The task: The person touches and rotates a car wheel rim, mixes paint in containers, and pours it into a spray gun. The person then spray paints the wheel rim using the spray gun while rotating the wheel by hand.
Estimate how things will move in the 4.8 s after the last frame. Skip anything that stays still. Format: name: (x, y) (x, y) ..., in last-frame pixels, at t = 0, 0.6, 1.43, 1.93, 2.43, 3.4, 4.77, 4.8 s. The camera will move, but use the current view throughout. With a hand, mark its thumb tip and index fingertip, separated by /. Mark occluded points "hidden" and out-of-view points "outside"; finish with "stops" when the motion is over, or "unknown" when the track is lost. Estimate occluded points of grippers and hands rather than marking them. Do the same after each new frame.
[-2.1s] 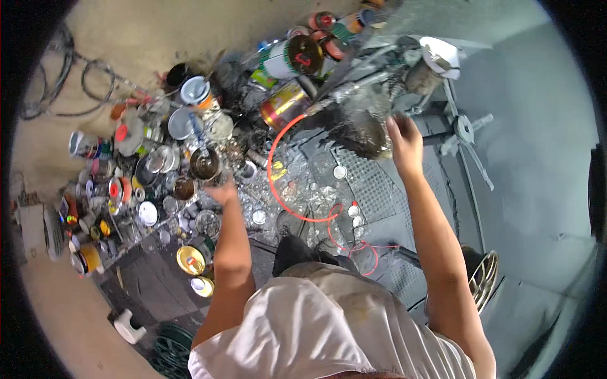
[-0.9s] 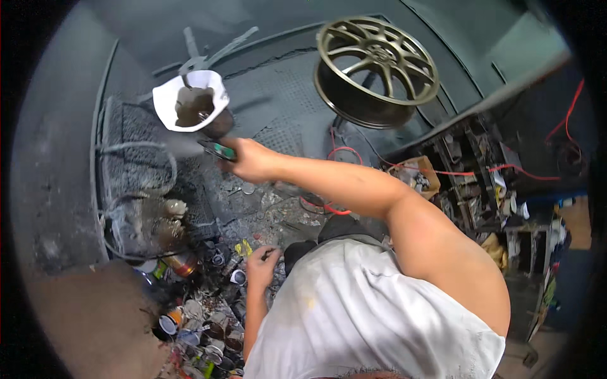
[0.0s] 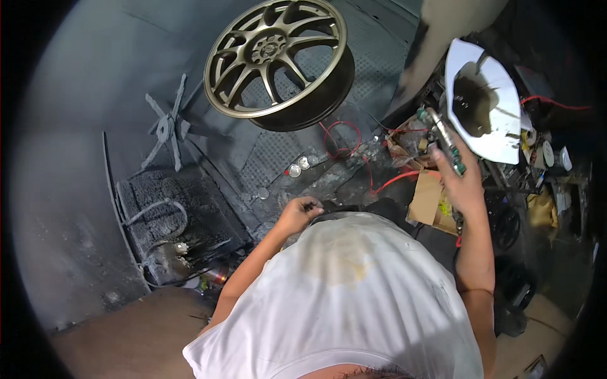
spray gun with paint cup and white paper filter: (448, 133) (444, 158) (430, 170) (443, 163) (449, 156) (400, 257) (391, 212) (378, 214)
bronze car wheel rim: (275, 57) (275, 57) (278, 58) (283, 59) (285, 61) (294, 80) (282, 77) (282, 77)
left hand: (320, 210)/(318, 209) (292, 137)/(313, 134) (250, 148)/(273, 140) (286, 138)/(312, 133) (245, 131)/(269, 129) (249, 143)/(276, 140) (304, 197)/(308, 194) (304, 190)/(308, 186)
right hand: (436, 154)/(443, 132) (429, 178)/(433, 167) (414, 192)/(422, 169) (427, 182)/(431, 175) (432, 179)/(439, 159) (387, 265)/(397, 239) (387, 224)/(392, 197) (375, 229)/(378, 199)

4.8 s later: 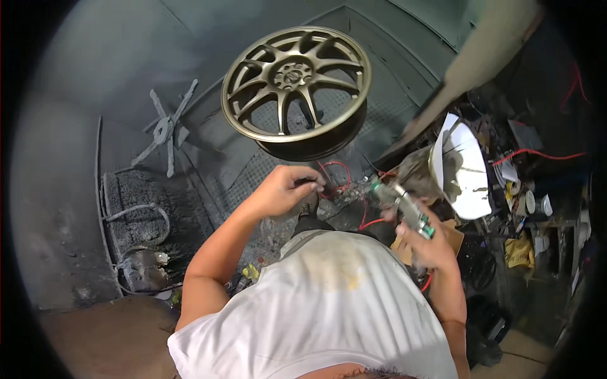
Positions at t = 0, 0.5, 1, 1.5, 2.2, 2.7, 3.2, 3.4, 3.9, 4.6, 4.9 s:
spray gun with paint cup and white paper filter: (413, 197) (356, 74) (392, 96) (401, 118) (405, 120) (398, 118) (406, 103) (408, 104) (415, 104) (395, 173) (356, 197)
bronze car wheel rim: (295, 81) (295, 81) (295, 81) (295, 81) (293, 85) (291, 84) (291, 85) (292, 83) (294, 88) (286, 98) (282, 102)
left hand: (316, 187)/(320, 184) (353, 162)/(354, 158) (383, 195)/(373, 188) (325, 178)/(333, 177) (289, 167)/(293, 162) (285, 166)/(290, 161) (278, 164)/(279, 163) (273, 158)/(274, 159) (244, 133)/(253, 134) (255, 163)/(270, 166) (240, 150)/(250, 151)
right hand: (399, 228)/(398, 198) (331, 102)/(343, 84) (369, 124)/(380, 106) (379, 142)/(385, 132) (380, 141)/(397, 128) (370, 141)/(388, 130) (381, 123)/(395, 109) (385, 123)/(400, 113) (391, 125)/(403, 113) (357, 196)/(390, 180) (322, 215)/(353, 194)

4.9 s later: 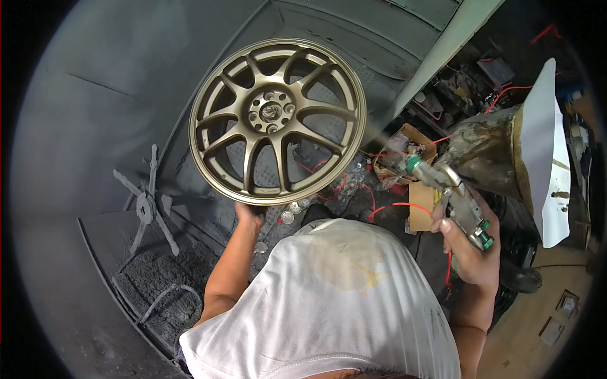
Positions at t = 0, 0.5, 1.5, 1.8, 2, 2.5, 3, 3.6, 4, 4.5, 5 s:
spray gun with paint cup and white paper filter: (461, 188) (449, 217) (456, 249) (462, 243) (455, 261) (449, 264) (450, 271) (443, 293) (427, 298) (414, 289) (420, 278)
bronze car wheel rim: (274, 116) (274, 122) (287, 135) (284, 140) (282, 147) (278, 145) (276, 146) (280, 154) (281, 163) (285, 156) (283, 158)
left hand: (244, 186)/(255, 183) (252, 196)/(267, 191) (253, 205)/(268, 201) (271, 208)/(286, 208) (256, 207)/(270, 207) (244, 207)/(258, 203) (255, 211)/(272, 208) (248, 215)/(256, 214) (273, 226)/(275, 222) (263, 217)/(262, 210) (298, 222)/(298, 216)
right hand: (444, 219)/(447, 185) (434, 252)/(430, 218) (441, 276)/(445, 250) (440, 273)/(447, 241) (434, 290)/(441, 260) (427, 291)/(434, 266) (430, 295)/(438, 272) (424, 316)/(430, 292) (412, 326)/(419, 285) (408, 317)/(403, 281) (409, 305)/(415, 264)

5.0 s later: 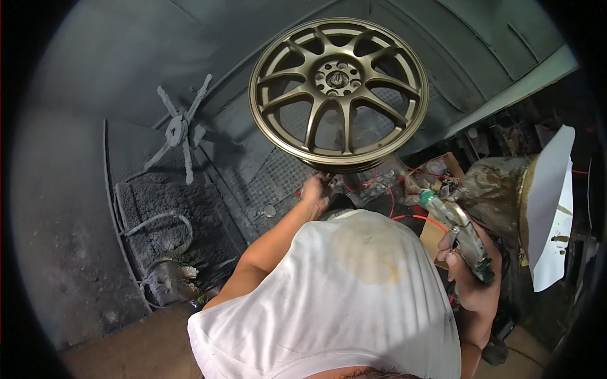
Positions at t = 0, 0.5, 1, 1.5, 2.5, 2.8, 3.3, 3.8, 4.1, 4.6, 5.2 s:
spray gun with paint cup and white paper filter: (465, 227) (473, 223) (474, 222) (481, 222) (480, 227) (477, 226) (483, 229) (473, 255) (506, 225) (497, 210) (485, 137)
bronze car wheel rim: (338, 85) (337, 80) (336, 80) (338, 81) (340, 83) (340, 85) (345, 86) (345, 86) (345, 86) (345, 86) (350, 86)
left hand: (327, 176)/(329, 169) (294, 154)/(298, 152) (340, 179)/(343, 169) (316, 160)/(320, 158) (345, 173)/(350, 170) (316, 165)/(322, 164) (342, 179)/(348, 173) (332, 176)/(333, 165) (360, 193)/(363, 186) (348, 247)/(353, 242) (280, 98)/(289, 102)
right hand: (449, 256)/(458, 215) (457, 254)/(463, 218) (453, 252)/(462, 214) (462, 255)/(471, 217) (466, 260)/(475, 223) (462, 254)/(470, 225) (465, 262)/(474, 228) (460, 286)/(461, 250) (484, 248)/(487, 223) (480, 223)/(486, 207) (464, 175)/(467, 151)

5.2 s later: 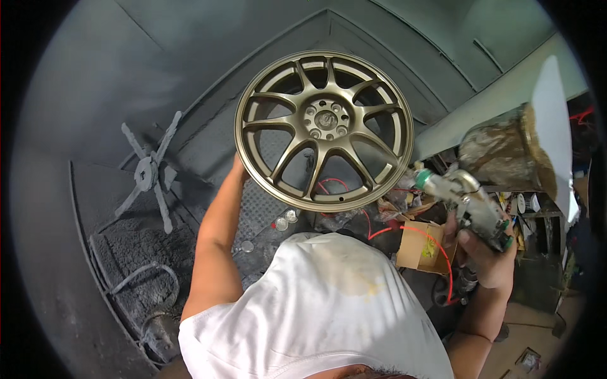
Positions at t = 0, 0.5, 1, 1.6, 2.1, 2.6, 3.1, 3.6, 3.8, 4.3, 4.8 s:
spray gun with paint cup and white paper filter: (476, 197) (472, 198) (473, 209) (485, 205) (474, 150) (446, 89) (420, 81) (381, 108) (391, 91) (401, 77) (379, 120)
left hand: (250, 139)/(259, 142) (253, 143)/(260, 146) (297, 210)/(303, 211) (287, 201)/(295, 200) (282, 195)/(288, 194) (258, 176)/(264, 178) (288, 202)/(291, 196) (293, 203)/(298, 199) (289, 203)/(293, 198) (269, 179)/(273, 178) (282, 193)/(287, 188)
right hand: (460, 236)/(458, 205) (459, 238)/(462, 202) (465, 248)/(463, 221) (474, 242)/(469, 219) (464, 180)/(458, 158) (438, 114)/(434, 106) (410, 109)/(408, 107) (378, 145)/(371, 115) (385, 124)/(382, 97) (393, 107)/(390, 95) (375, 157)/(367, 124)

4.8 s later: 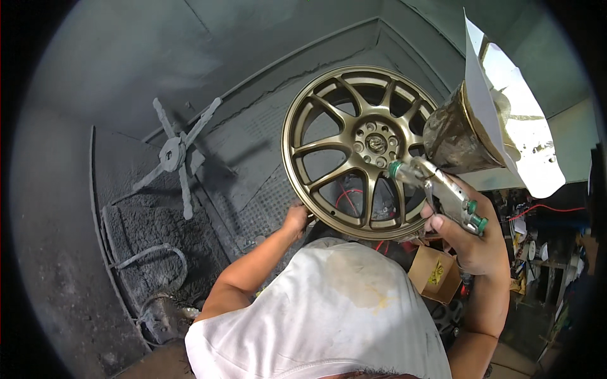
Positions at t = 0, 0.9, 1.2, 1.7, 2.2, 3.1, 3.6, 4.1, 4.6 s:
spray gun with paint cup and white paper filter: (444, 182) (445, 130) (450, 138) (445, 124) (442, 119) (445, 133) (443, 126) (429, 152) (453, 134)
left hand: (313, 204)/(318, 200) (307, 199)/(314, 194) (319, 210)/(324, 206) (329, 230)/(333, 226) (322, 204)/(326, 203) (299, 188)/(304, 185) (320, 203)/(327, 202) (315, 207)/(318, 204) (309, 198)/(312, 195)
right hand: (433, 221)/(430, 180) (437, 164)/(436, 151) (437, 172)/(437, 149) (434, 158)/(431, 148) (434, 150)/(431, 142) (437, 163)/(434, 146) (435, 157)/(432, 145) (422, 185)/(418, 147) (446, 161)/(444, 145)

